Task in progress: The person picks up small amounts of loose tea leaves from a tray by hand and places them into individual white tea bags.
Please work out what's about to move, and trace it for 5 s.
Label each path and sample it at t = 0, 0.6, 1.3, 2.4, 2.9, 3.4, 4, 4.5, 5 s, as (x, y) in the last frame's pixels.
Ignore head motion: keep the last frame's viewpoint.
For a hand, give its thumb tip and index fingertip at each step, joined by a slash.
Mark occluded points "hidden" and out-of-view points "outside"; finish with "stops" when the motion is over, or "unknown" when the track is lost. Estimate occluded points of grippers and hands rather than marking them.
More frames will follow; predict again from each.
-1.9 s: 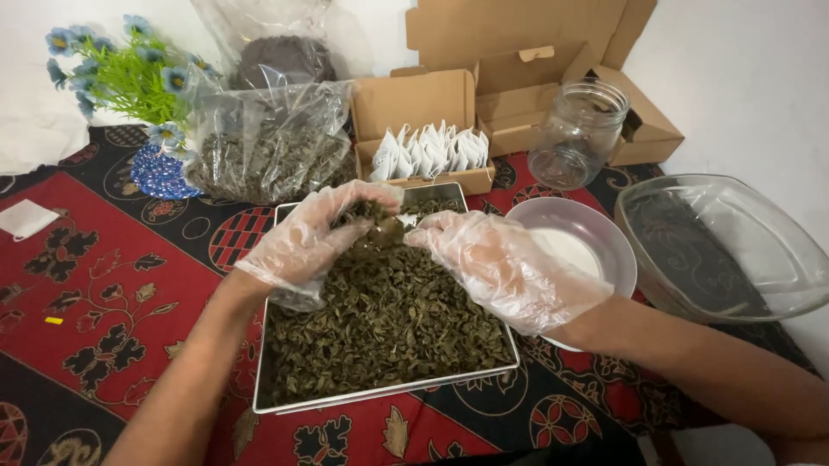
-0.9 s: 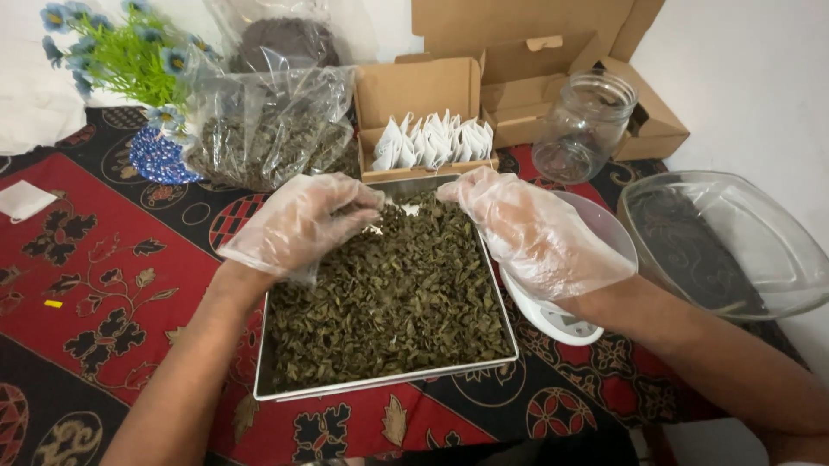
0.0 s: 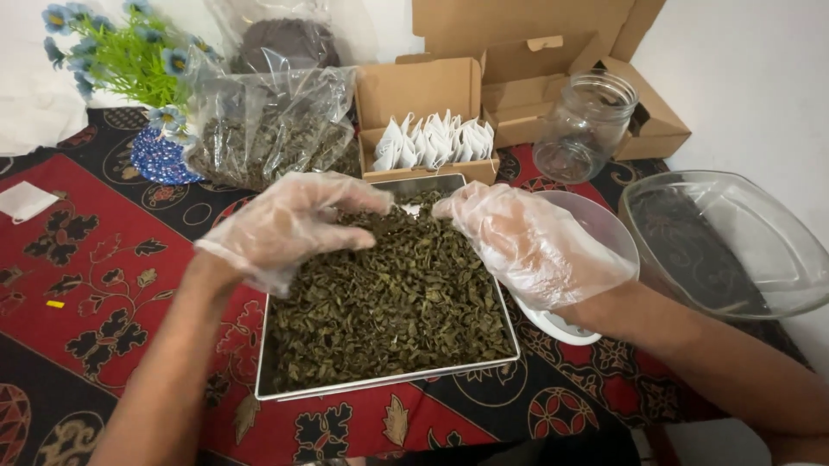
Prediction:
handful of dried green tea leaves: (369, 225) (355, 214) (373, 225) (367, 216) (391, 258) (369, 218) (373, 236) (391, 268) (389, 282)
left hand: (370, 245)/(389, 214) (356, 220)/(366, 215) (365, 234)/(385, 217) (364, 210)/(385, 196) (397, 284)/(415, 237) (371, 216)/(384, 211) (385, 256)/(390, 253) (400, 275)/(404, 277) (392, 311)/(404, 278)
right hand: (526, 215)/(476, 201) (513, 228)/(457, 228) (544, 227)/(473, 219) (544, 226)/(473, 221) (504, 246)/(456, 244) (470, 231)/(433, 240) (536, 240)/(463, 221) (519, 260)/(467, 223) (500, 233)/(451, 236)

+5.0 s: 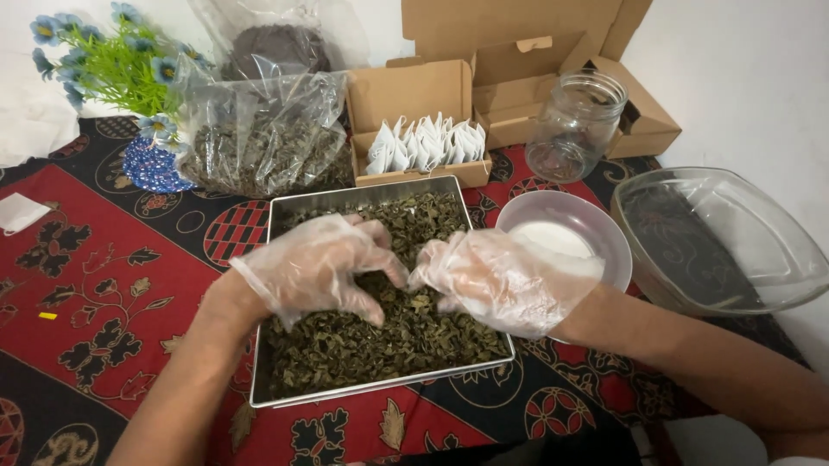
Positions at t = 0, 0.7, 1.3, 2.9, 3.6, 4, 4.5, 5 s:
handful of dried green tea leaves: (382, 287) (407, 292) (381, 265) (414, 253) (408, 246) (389, 228) (393, 230) (407, 240)
left hand: (385, 317)/(397, 283) (410, 307)/(408, 297) (386, 275)/(378, 268) (409, 259)/(411, 258) (406, 243)/(402, 243) (402, 225)/(396, 223) (405, 230)/(403, 228) (407, 243)/(400, 248)
right hand: (492, 236)/(443, 240) (540, 237)/(487, 233) (549, 252)/(461, 240) (506, 264)/(464, 228) (499, 231)/(446, 240) (499, 247)/(462, 250) (429, 258)/(424, 262) (424, 241)/(417, 239)

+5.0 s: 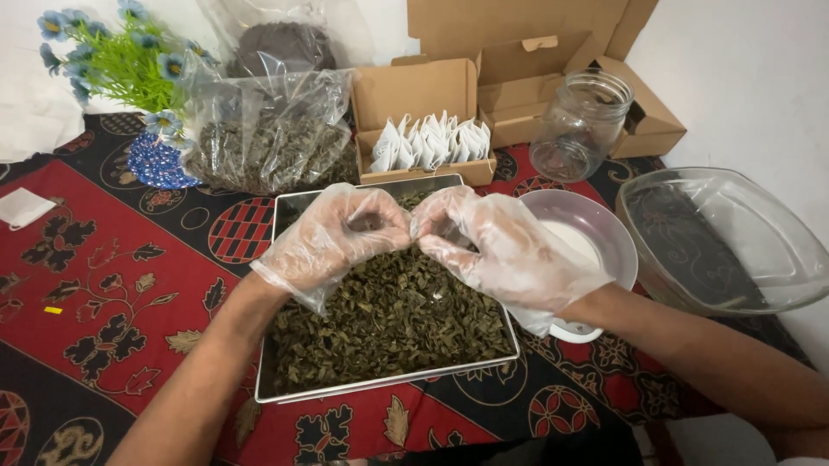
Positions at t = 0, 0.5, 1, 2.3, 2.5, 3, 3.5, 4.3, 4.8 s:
handful of dried green tea leaves: (413, 237) (413, 241) (411, 221) (389, 248) (389, 248) (334, 192) (315, 185) (321, 230) (377, 259)
left hand: (413, 240)/(407, 245) (416, 240)/(414, 234) (400, 217)/(403, 211) (411, 258)/(418, 222) (400, 286)/(406, 217) (354, 186)/(361, 189) (335, 177)/(337, 181) (328, 225)/(309, 226) (382, 278)/(402, 253)
right hand: (431, 238)/(423, 236) (417, 238)/(417, 238) (433, 240)/(423, 229) (626, 148)/(568, 75) (494, 173)/(486, 147) (473, 297)/(427, 267) (404, 312)/(369, 296) (521, 221)/(452, 215) (509, 203)/(451, 204)

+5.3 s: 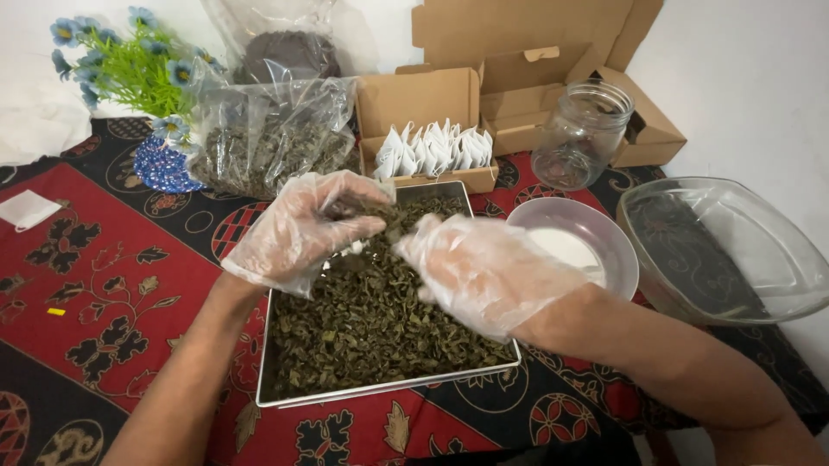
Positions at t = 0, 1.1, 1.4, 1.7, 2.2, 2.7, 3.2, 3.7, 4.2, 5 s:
handful of dried green tea leaves: (369, 212) (363, 235) (370, 234) (377, 226) (364, 216) (360, 207) (352, 226) (357, 209) (368, 230) (375, 209)
left hand: (379, 225)/(392, 208) (346, 236)/(357, 239) (353, 230)/(367, 223) (361, 230)/(368, 219) (355, 217)/(367, 201) (354, 207)/(366, 195) (353, 232)/(364, 204) (367, 221)/(380, 209) (386, 247)/(388, 231) (366, 213)/(392, 188)
right hand: (478, 275)/(409, 257) (406, 273)/(399, 236) (383, 248)/(380, 229) (396, 227)/(390, 226) (558, 53)/(554, 57) (595, 81)/(601, 91) (501, 257)/(461, 251) (586, 245)/(487, 209) (450, 263)/(439, 244) (491, 233)/(422, 220)

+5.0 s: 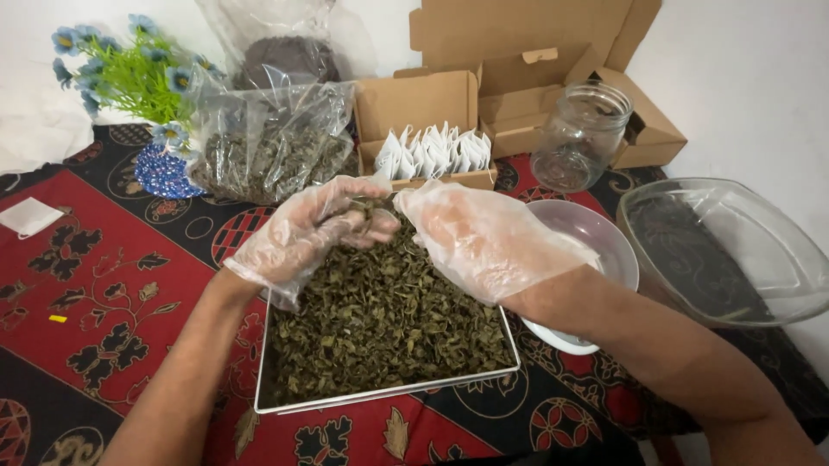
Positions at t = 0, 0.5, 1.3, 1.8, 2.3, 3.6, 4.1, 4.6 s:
handful of dried green tea leaves: (369, 215) (372, 221) (372, 243) (390, 248) (394, 244) (366, 231) (389, 276) (374, 231)
left hand: (361, 218)/(388, 193) (368, 224)/(394, 180) (373, 244)/(380, 226) (388, 255)/(392, 244) (387, 246)/(390, 249) (377, 235)/(383, 212) (407, 311)/(443, 259) (382, 241)/(392, 206)
right hand: (488, 237)/(420, 225) (476, 205)/(423, 200) (424, 274)/(430, 265) (470, 219)/(441, 228) (473, 255)/(466, 232) (603, 31)/(637, 44) (528, 126)/(524, 123) (625, 258)/(500, 185)

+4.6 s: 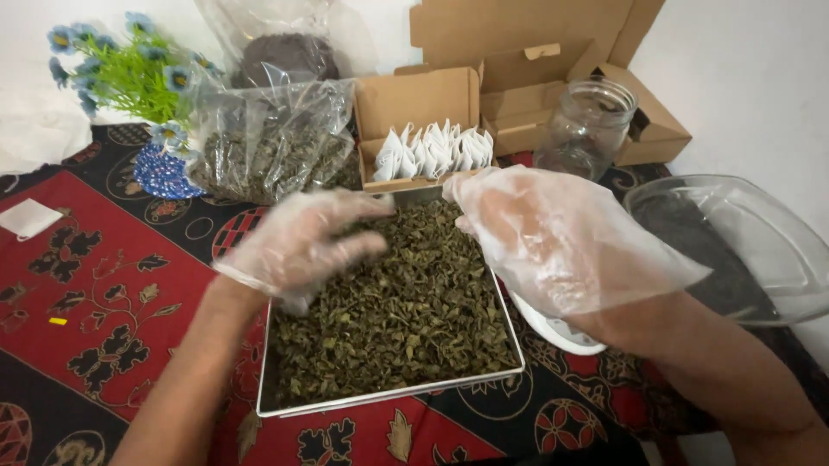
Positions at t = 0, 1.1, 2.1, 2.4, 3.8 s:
handful of dried green tea leaves: (376, 233) (366, 222) (366, 271) (348, 236) (385, 258)
left hand: (383, 244)/(394, 208) (347, 216)/(380, 186) (366, 314)/(393, 242) (364, 259)/(379, 226) (390, 266)/(390, 265)
right hand: (634, 265)/(505, 189) (512, 247)/(440, 247) (512, 238)/(455, 236) (510, 247)/(445, 243) (486, 255)/(428, 244)

